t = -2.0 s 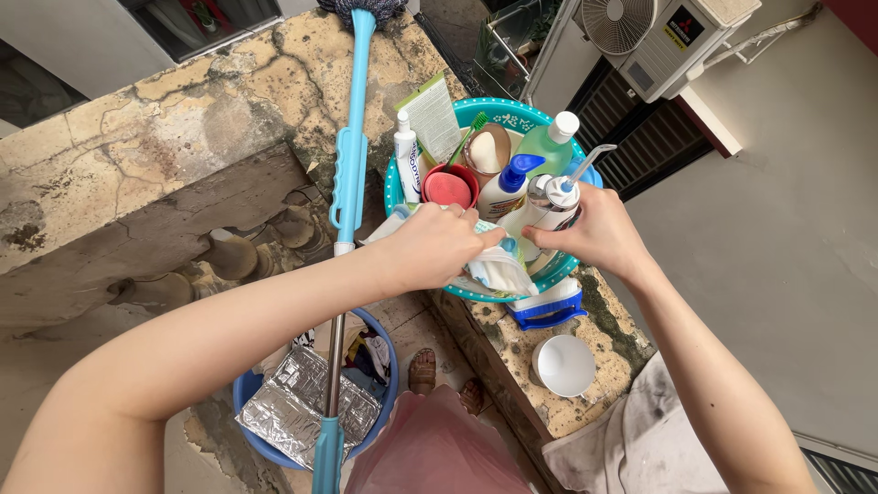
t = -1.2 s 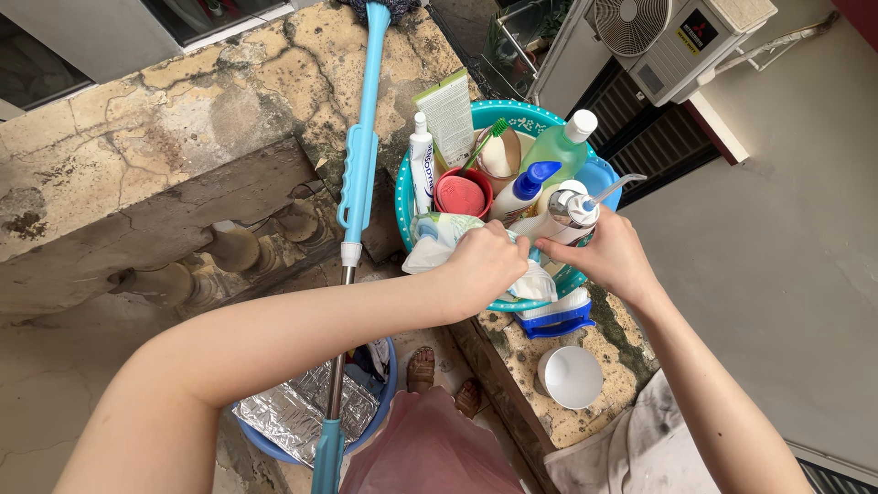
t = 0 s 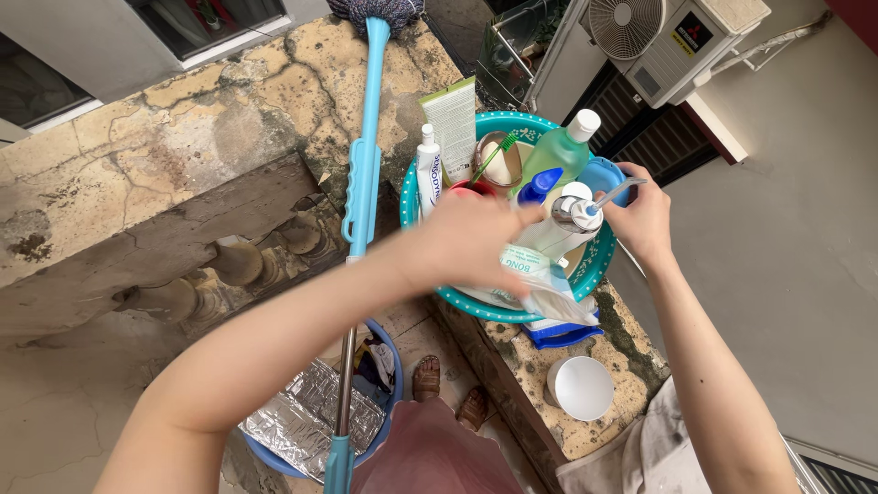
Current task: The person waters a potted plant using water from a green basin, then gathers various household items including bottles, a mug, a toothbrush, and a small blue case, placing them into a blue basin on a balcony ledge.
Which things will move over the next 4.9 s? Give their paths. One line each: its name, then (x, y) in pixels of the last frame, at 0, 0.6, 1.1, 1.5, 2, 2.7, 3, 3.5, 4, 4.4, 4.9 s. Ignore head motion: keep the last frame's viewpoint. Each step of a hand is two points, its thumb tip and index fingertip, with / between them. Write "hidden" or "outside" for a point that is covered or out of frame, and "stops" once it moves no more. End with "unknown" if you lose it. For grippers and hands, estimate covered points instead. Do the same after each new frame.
white plastic bag of cotton pads: (508, 274) (493, 269) (493, 269) (493, 269) (493, 269) (493, 269) (493, 269) (493, 269) (493, 269) (493, 269) (488, 282)
small blue case: (604, 181) (608, 190) (634, 207) (631, 243) (611, 247) (594, 237) (601, 230) (614, 224) (616, 235) (606, 304) (584, 293)
white toothpaste tube: (428, 170) (427, 167) (417, 187) stops
left hand: (509, 282)/(524, 208) (427, 170)/(410, 154) (417, 192)/(397, 170) (400, 152)/(395, 115) (551, 251)/(564, 197) (558, 246)/(564, 201) (554, 247)/(563, 204) (560, 254)/(574, 217) (559, 240)/(572, 169) (390, 257)/(412, 176) (412, 301)/(428, 228)
right hand: (596, 195)/(617, 168) (600, 200)/(626, 176) (642, 215)/(655, 188) (653, 228)/(641, 221) (607, 217)/(597, 211) (554, 211)/(554, 170) (567, 211)/(551, 170) (576, 207)/(547, 168) (585, 209)/(570, 169) (575, 274)/(586, 223) (544, 264)/(551, 233)

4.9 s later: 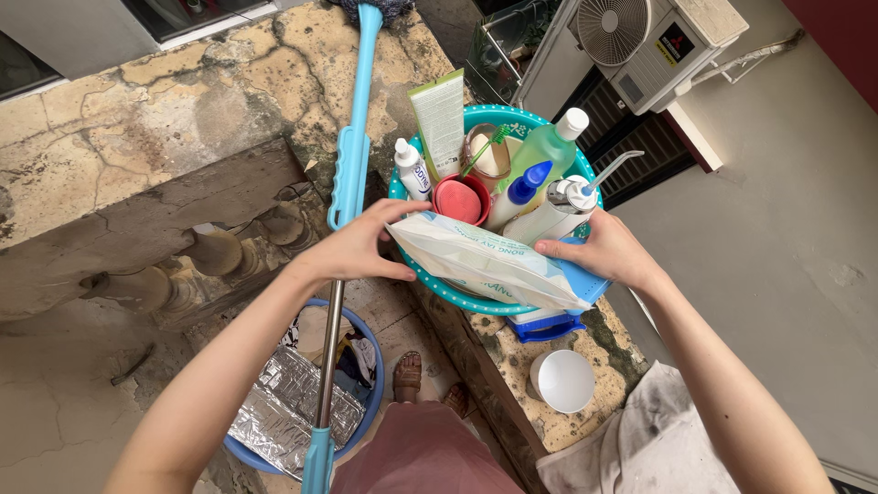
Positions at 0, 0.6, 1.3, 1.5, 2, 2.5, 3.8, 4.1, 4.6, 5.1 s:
white and chrome water flosser: (556, 213) (586, 223) (584, 220) (585, 220) (586, 219) (583, 226) (582, 226) (582, 225) (578, 219) (570, 217)
small blue case: (582, 274) (626, 284) (627, 282) (627, 281) (633, 276) (629, 280) (630, 282) (627, 281) (628, 275) (623, 275)
left hand: (409, 281)/(426, 209) (409, 232)/(428, 220) (450, 226)/(437, 220) (434, 227)/(426, 225) (433, 229)/(426, 227) (428, 220)/(419, 219) (437, 217)/(426, 230) (439, 217)/(435, 223) (423, 222)/(421, 227) (410, 166)/(406, 163)
right hand: (541, 246)/(548, 217) (588, 252)/(578, 214) (588, 253)/(576, 210) (588, 251)/(581, 218) (592, 249)/(582, 220) (588, 257)/(579, 229) (590, 258)/(580, 230) (590, 257)/(580, 230) (591, 249)/(587, 224) (590, 241)/(588, 213)

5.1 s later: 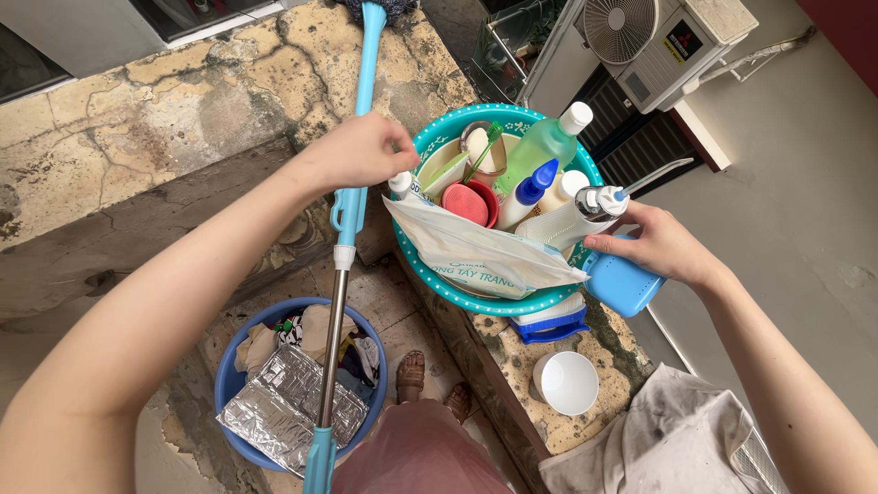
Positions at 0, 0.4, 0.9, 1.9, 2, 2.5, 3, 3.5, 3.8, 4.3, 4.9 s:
white plastic bag of cotton pads: (480, 252) (480, 252) (480, 252) (502, 259) (499, 261) (494, 257) (540, 261) stops
white and chrome water flosser: (573, 220) (573, 218) (576, 217) (576, 211) (576, 211) (585, 213) (597, 211) stops
small blue case: (624, 279) (624, 283) (625, 289) (603, 279) (601, 279) (609, 279) (656, 251) (704, 121) (692, 107) (666, 171) (589, 220)
pale green tube: (442, 170) (442, 151) (434, 152) (429, 139) stops
left hand: (412, 164)/(408, 161) (435, 138)/(428, 131) (416, 128)/(420, 118) (474, 290)/(507, 248) (480, 294)/(506, 263) (522, 289)/(521, 281) (506, 247)/(511, 194) (651, 84)/(632, 70) (672, 88)/(659, 73) (650, 74)/(648, 60) (556, 95)/(556, 91)
right hand: (592, 243)/(591, 215) (594, 247)/(593, 218) (596, 251)/(594, 222) (575, 246)/(577, 206) (574, 247)/(576, 205) (585, 244)/(587, 201) (667, 199)/(643, 213) (763, 58)/(716, 75) (759, 35)/(700, 55) (680, 159)/(681, 148) (590, 197)/(596, 197)

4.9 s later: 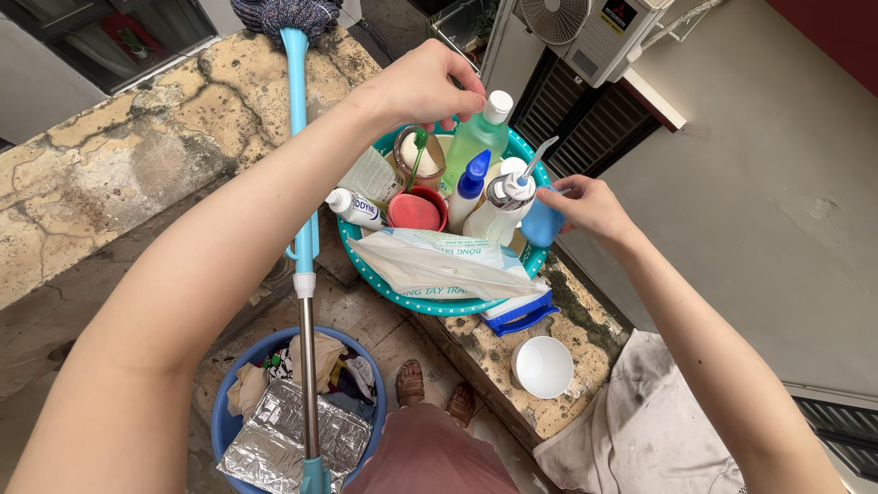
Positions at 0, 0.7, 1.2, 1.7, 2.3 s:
teal plastic basin: (447, 214) (447, 214) (452, 206) (460, 205) (562, 186)
left hand: (477, 107)/(478, 103) (324, 196)/(328, 186) (344, 205)/(359, 186) (348, 192)/(364, 172) (427, 103)/(429, 130)
right hand: (540, 195)/(549, 193) (558, 211)/(555, 197) (559, 208)/(554, 189) (569, 207)/(563, 192) (671, 206)/(661, 187)

